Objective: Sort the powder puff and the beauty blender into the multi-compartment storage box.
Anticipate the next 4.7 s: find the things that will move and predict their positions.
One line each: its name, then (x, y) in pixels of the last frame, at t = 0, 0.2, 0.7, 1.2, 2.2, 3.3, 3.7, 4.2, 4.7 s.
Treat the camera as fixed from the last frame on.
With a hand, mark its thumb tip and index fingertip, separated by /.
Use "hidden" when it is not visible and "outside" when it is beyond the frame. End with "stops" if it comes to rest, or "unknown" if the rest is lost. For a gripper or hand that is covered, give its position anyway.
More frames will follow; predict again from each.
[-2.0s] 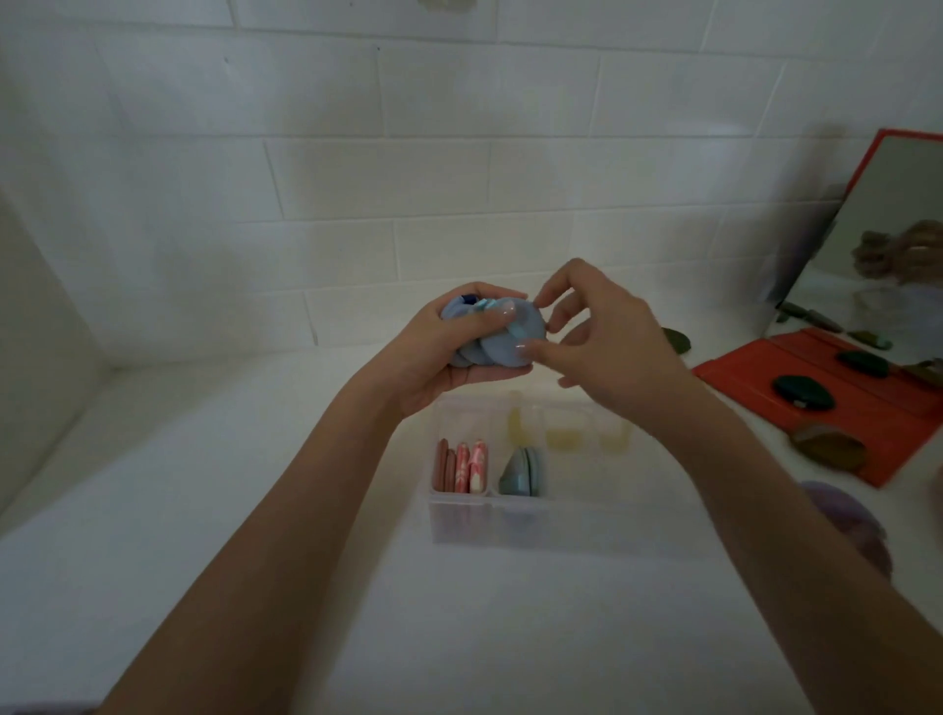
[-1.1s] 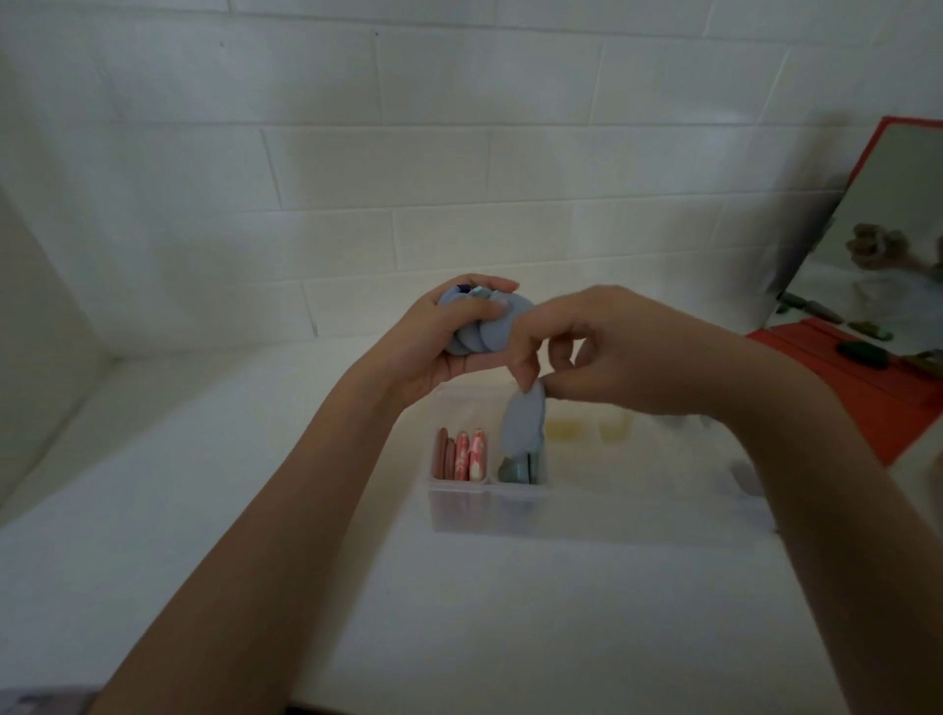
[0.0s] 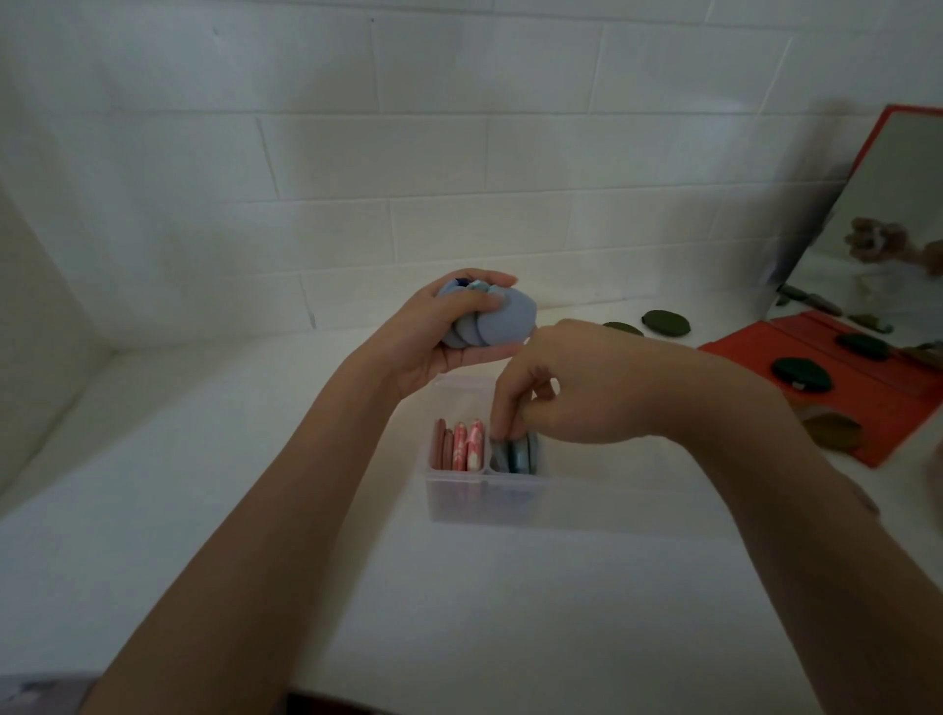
round blue powder puff: (507, 315) (507, 316) (523, 321) (534, 367) (506, 430) (501, 459) (496, 444) (497, 438) (494, 456)
left hand: (504, 301)/(513, 284) (503, 299)/(512, 283) (501, 293)/(522, 293) (517, 320)/(529, 308) stops
right hand: (517, 410)/(483, 443) (518, 418)/(496, 448) (504, 331)/(518, 282) (538, 368)/(513, 372) (502, 426)/(474, 423) (494, 440)/(478, 438) (488, 463)/(484, 426) (491, 469)/(484, 388) (489, 394)/(487, 403)

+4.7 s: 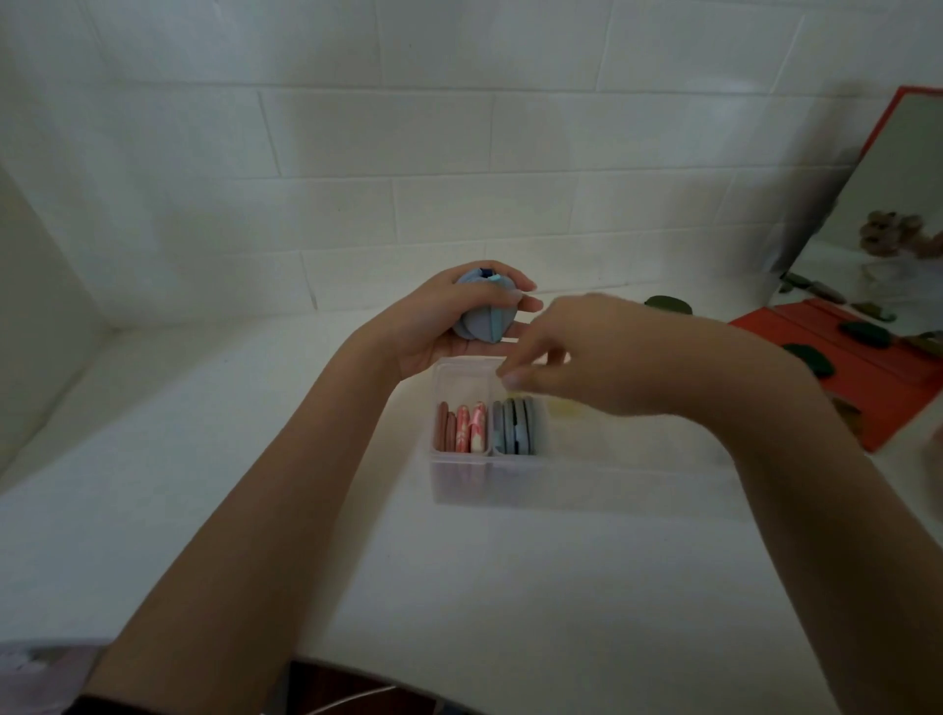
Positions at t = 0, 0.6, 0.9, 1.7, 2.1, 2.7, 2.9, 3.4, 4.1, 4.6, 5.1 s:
blue puff with light blue ribbon: (488, 307) (499, 311) (508, 297) (550, 386) (541, 403) (539, 418) (535, 428) (523, 421) (534, 414) (532, 407) (541, 427)
left hand: (520, 298)/(531, 289) (502, 238)/(530, 288) (506, 234)/(534, 272) (509, 390)/(552, 391) (516, 389)/(542, 398) (529, 392)/(550, 391) (520, 395)/(531, 390) (516, 385)/(540, 379) (514, 380)/(536, 381) (512, 377)/(529, 370) (524, 375)/(539, 374)
right hand: (491, 372)/(489, 382) (492, 335)/(506, 288) (522, 285)/(534, 278) (555, 374)/(533, 379) (560, 382)/(527, 391) (542, 396)/(517, 420) (530, 408)/(501, 431) (523, 399)/(488, 409) (508, 443)/(501, 410) (499, 446)/(502, 398) (523, 411)/(512, 397)

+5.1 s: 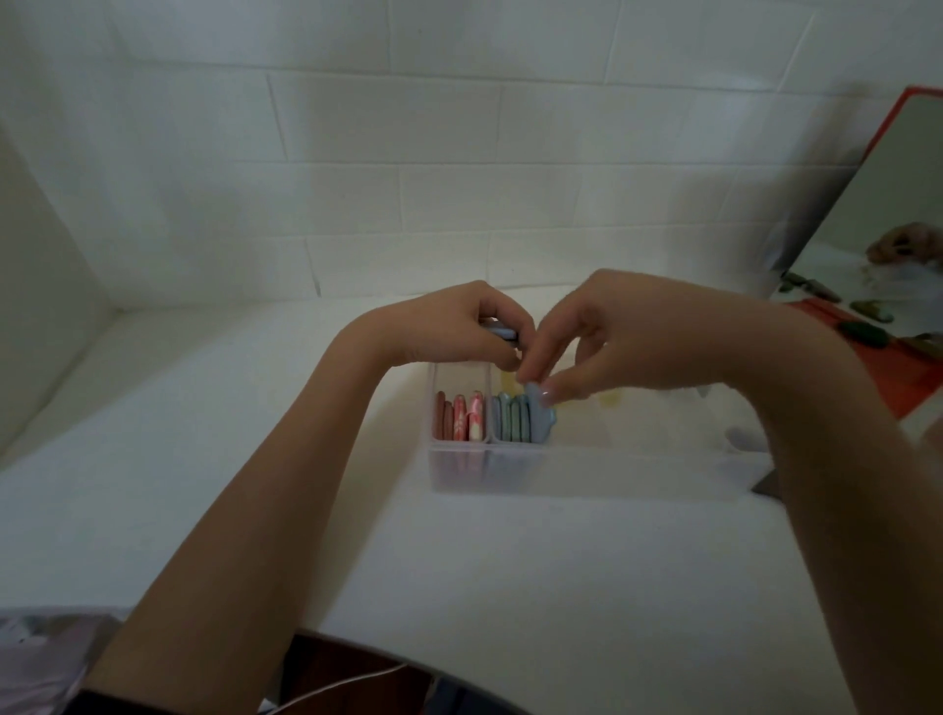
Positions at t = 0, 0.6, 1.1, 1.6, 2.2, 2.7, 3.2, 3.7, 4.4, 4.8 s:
blue puff with light blue ribbon: (541, 413) (536, 409) (531, 407) (540, 415) (535, 409) (534, 413) (537, 413) (537, 413) (538, 409) (536, 389)
blue puff with navy ribbon: hidden hidden hidden hidden hidden hidden hidden (536, 283) (634, 238) (562, 368)
blue puff with navy ribbon: hidden hidden hidden hidden hidden hidden hidden (527, 310) (644, 258) (576, 380)
left hand: (525, 364)/(540, 364) (530, 368)/(542, 365) (515, 371)/(531, 368) (511, 367)/(535, 365) (514, 367)/(533, 366) (515, 368)/(536, 365) (539, 337)/(545, 336) (521, 217)/(576, 262) (556, 414)/(572, 404) (529, 388)/(538, 375)
right hand: (524, 397)/(513, 384) (518, 408)/(504, 381) (513, 400)/(509, 358) (515, 374)/(520, 356) (530, 365)/(560, 390) (523, 384)/(526, 391) (526, 309)/(524, 322) (508, 299)/(512, 261) (629, 254)/(628, 223) (576, 380)/(548, 348)

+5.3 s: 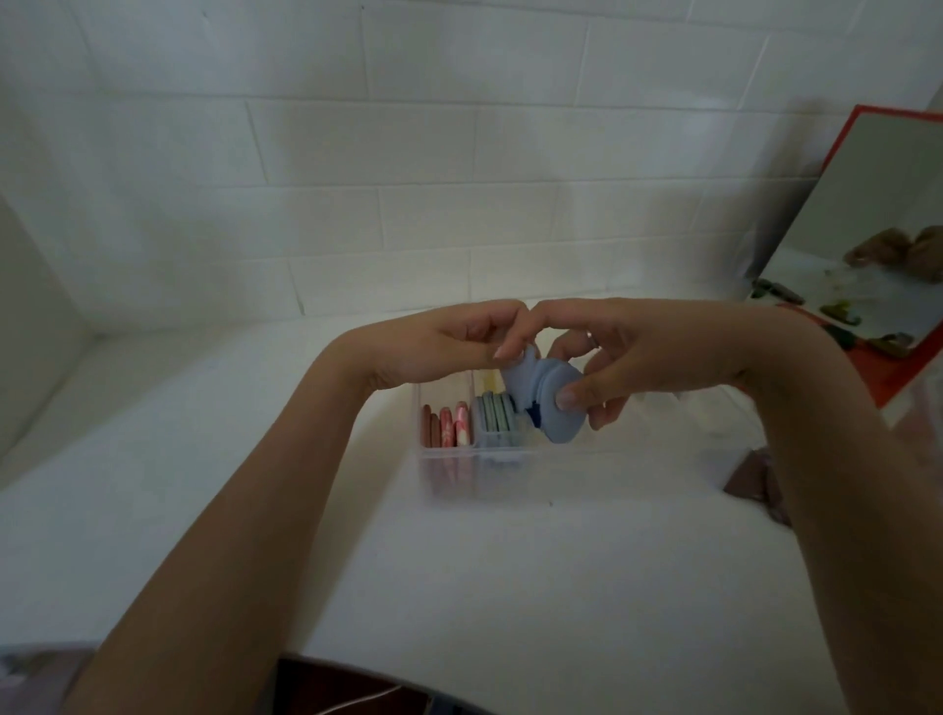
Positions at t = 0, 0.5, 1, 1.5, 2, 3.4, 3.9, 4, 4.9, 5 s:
blue puff with light blue ribbon: (520, 376) (532, 312) (532, 324) (505, 302) hidden hidden (502, 297) (499, 290) (534, 312) (562, 314)
blue puff with navy ribbon: (547, 391) (558, 312) (546, 326) (527, 312) (495, 298) (515, 315) (567, 303) (588, 362) (550, 436) (550, 436)
blue puff with navy ribbon: (561, 404) (568, 329) (556, 341) (545, 323) (555, 363) (537, 434) stops
left hand: (516, 356)/(517, 364) (508, 368)/(526, 305) (552, 328)/(565, 321) (537, 332)/(552, 314) (520, 308)/(537, 294) (509, 266)/(541, 327) (503, 250)/(533, 291) (492, 242)/(524, 283) (541, 325)/(549, 292) (538, 352)/(547, 292)
right hand: (547, 402)/(504, 359) (563, 336)/(547, 301) (554, 347)/(542, 307) (544, 310)/(535, 271) (570, 376)/(571, 357) (523, 316)/(538, 274) (584, 292)/(588, 275) (583, 347)/(588, 326) (540, 315)/(549, 298) (576, 322)/(573, 306)

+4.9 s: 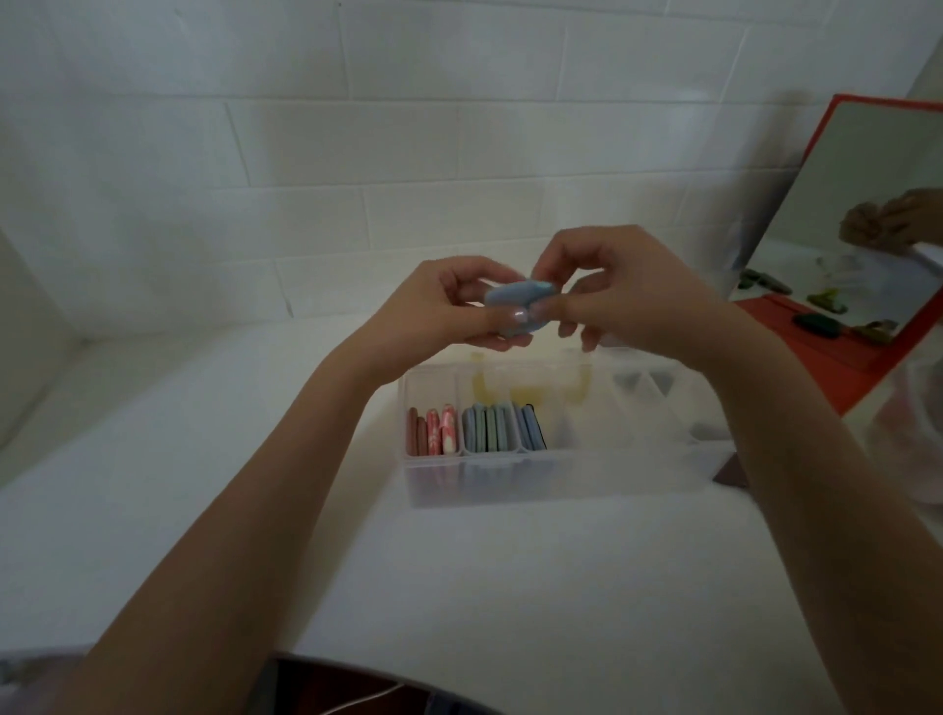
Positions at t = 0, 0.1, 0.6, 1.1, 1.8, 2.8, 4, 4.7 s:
blue puff with light blue ribbon: (519, 307) (545, 308) (552, 419) (547, 415) (566, 420) (571, 428) (562, 426) (553, 423)
left hand: (525, 319)/(533, 286) (523, 346)/(531, 287) (527, 385)/(560, 370) (505, 373)/(537, 361) (498, 369)/(530, 364) (502, 365)/(529, 347) (558, 404)/(566, 405) (546, 391)/(556, 406)
right hand: (523, 309)/(531, 291) (560, 315)/(555, 298) (551, 396)/(529, 422) (535, 384)/(508, 394) (531, 420)/(516, 385) (514, 423)/(516, 384) (540, 394)/(570, 403) (510, 367)/(573, 396)

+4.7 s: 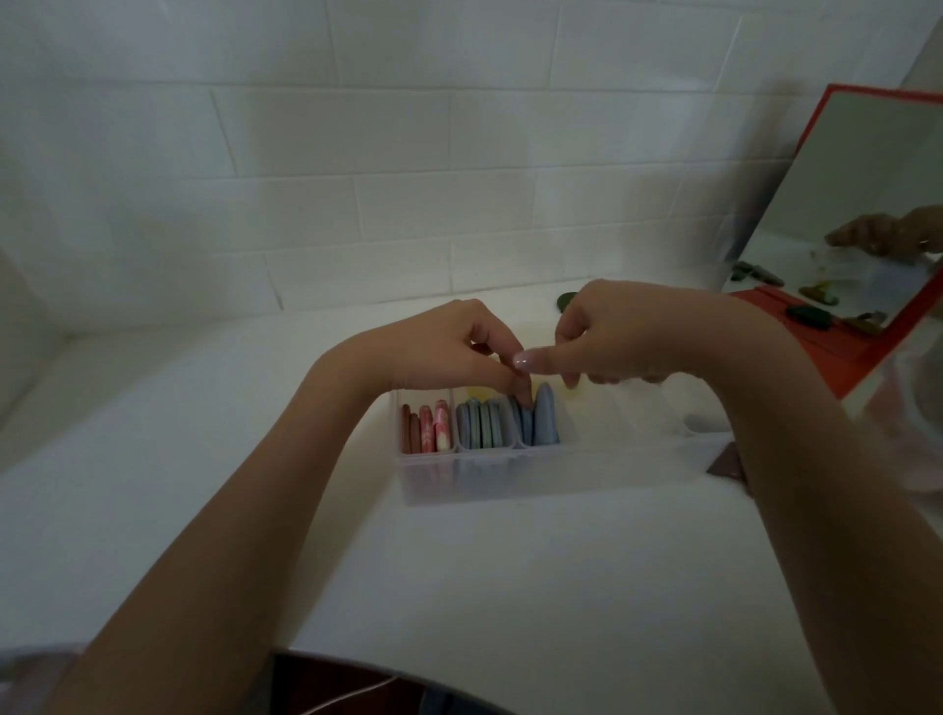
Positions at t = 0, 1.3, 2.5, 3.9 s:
left hand: (538, 383)/(548, 398) (527, 384)/(556, 383) (511, 374)/(531, 393) (523, 361)/(561, 380)
right hand: (502, 359)/(566, 389) (516, 405)/(551, 404) (529, 409)/(558, 389) (660, 323)/(665, 326)

